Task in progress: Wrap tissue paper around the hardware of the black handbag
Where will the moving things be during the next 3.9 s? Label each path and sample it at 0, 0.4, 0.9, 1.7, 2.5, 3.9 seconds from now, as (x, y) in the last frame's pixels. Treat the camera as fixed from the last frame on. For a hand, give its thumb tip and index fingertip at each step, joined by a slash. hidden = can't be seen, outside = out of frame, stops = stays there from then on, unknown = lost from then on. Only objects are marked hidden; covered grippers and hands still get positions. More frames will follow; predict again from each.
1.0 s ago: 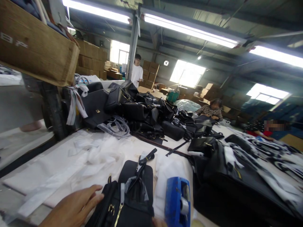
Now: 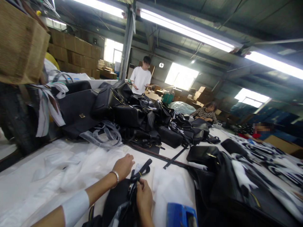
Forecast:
black handbag with gold hardware: (122, 203) (121, 203) (120, 201) (121, 208) (123, 197) (127, 198)
left hand: (135, 162)/(133, 161) (133, 177)/(135, 179) (131, 173)/(130, 175) (133, 178)/(130, 184) (128, 151)/(125, 157) (126, 167)/(126, 166)
right hand: (140, 183)/(138, 181) (139, 179)/(136, 180) (135, 182)/(133, 173) (135, 184)/(131, 184) (146, 186)/(142, 184) (128, 171)/(128, 165)

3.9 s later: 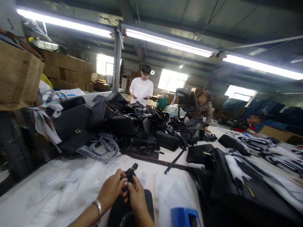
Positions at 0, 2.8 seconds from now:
black handbag with gold hardware: (129, 209) outside
left hand: (125, 177)/(126, 176) outside
right hand: (127, 181)/(128, 175) outside

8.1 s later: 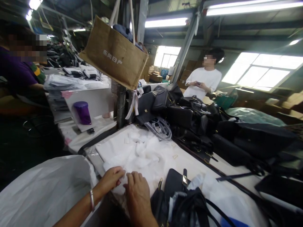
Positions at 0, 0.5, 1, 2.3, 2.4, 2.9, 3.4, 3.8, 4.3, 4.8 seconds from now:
black handbag with gold hardware: (176, 203) (176, 203) (176, 203) (176, 203) (176, 203) outside outside stops
white tissue paper sleeve: (124, 180) (127, 188) (152, 220) (155, 226) outside (143, 224) stops
left hand: (127, 170)/(121, 177) (133, 165)/(133, 160) (134, 168)/(134, 167) outside outside (149, 221)/(142, 223) (147, 224)/(144, 224) (148, 226)/(147, 223) (148, 225)/(148, 224) (151, 221)/outside
right hand: (128, 187)/(126, 178) (126, 202)/(125, 203) (158, 224)/outside outside (160, 226)/outside outside outside outside outside outside

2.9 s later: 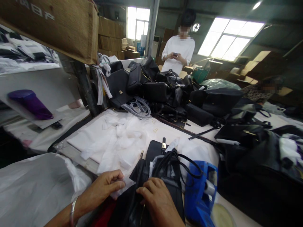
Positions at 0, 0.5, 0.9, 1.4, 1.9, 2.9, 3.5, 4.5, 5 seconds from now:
black handbag with gold hardware: (151, 183) (152, 181) (152, 181) (152, 181) (152, 181) (152, 180) (151, 180) (152, 180) (160, 168)
white tissue paper sleeve: (123, 187) (122, 189) (122, 189) (122, 189) (122, 188) (127, 188) (126, 182) (136, 169) (133, 166)
left hand: (127, 183)/(123, 187) (127, 186)/(125, 187) (127, 187)/(128, 185) (127, 187)/(128, 186) (129, 183)/(125, 189) (131, 179)/(127, 190) (133, 173)/(129, 185) (140, 163)/(139, 171) (155, 167)/(155, 167)
right hand: (141, 201)/(136, 193) (150, 185)/(148, 187) (151, 186)/(149, 189) (150, 186)/(147, 188) (148, 186)/(145, 184) (145, 187)/(145, 188) (149, 175)/(149, 176) (156, 177)/(149, 170) unknown

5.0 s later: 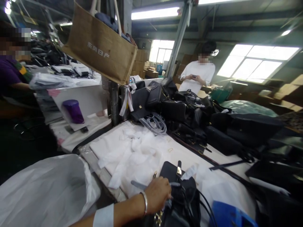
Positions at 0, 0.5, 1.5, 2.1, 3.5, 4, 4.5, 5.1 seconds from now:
black handbag with gold hardware: (174, 199) (172, 193) (169, 198) (168, 195) (174, 214) stops
white tissue paper sleeve: (144, 188) (146, 184) (152, 191) (147, 180) (149, 177) stops
white tissue paper sleeve: hidden hidden (123, 198) (120, 191) (120, 206) (130, 216) outside outside
left hand: (170, 197)/(170, 197) (172, 207)/(174, 204) (125, 183)/(125, 185) (122, 191)/(117, 202) (116, 191)/(115, 203) unknown

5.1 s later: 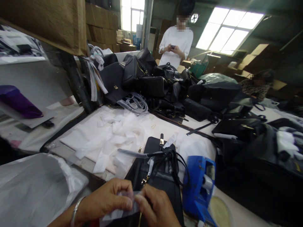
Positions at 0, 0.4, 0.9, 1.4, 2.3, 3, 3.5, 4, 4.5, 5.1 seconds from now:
black handbag with gold hardware: (154, 180) (154, 180) (154, 180) (154, 180) (153, 177) (151, 180) (151, 180) (155, 185) (154, 173) (151, 171)
white tissue paper sleeve: (122, 207) (126, 199) (126, 199) (127, 196) (117, 196) (117, 196) (118, 195) (129, 194) (130, 183) (132, 159)
left hand: (132, 206)/(129, 204) (135, 194)/(129, 200) (131, 187)/(125, 198) (129, 183)/(127, 196) (121, 187)/(118, 192) (122, 189)/(120, 195) (122, 188)/(120, 195) (128, 190)/(125, 199) (133, 179)/(130, 187) (141, 156)/(142, 161)
right hand: (139, 198)/(143, 209) (132, 203)/(135, 199) (131, 198)/(132, 197) (134, 195)/(136, 203) (135, 206)/(136, 192) (150, 194)/(150, 197) (149, 195)/(148, 197) (133, 198)/(134, 193) (139, 181)/(139, 183) (149, 160)/(147, 152)

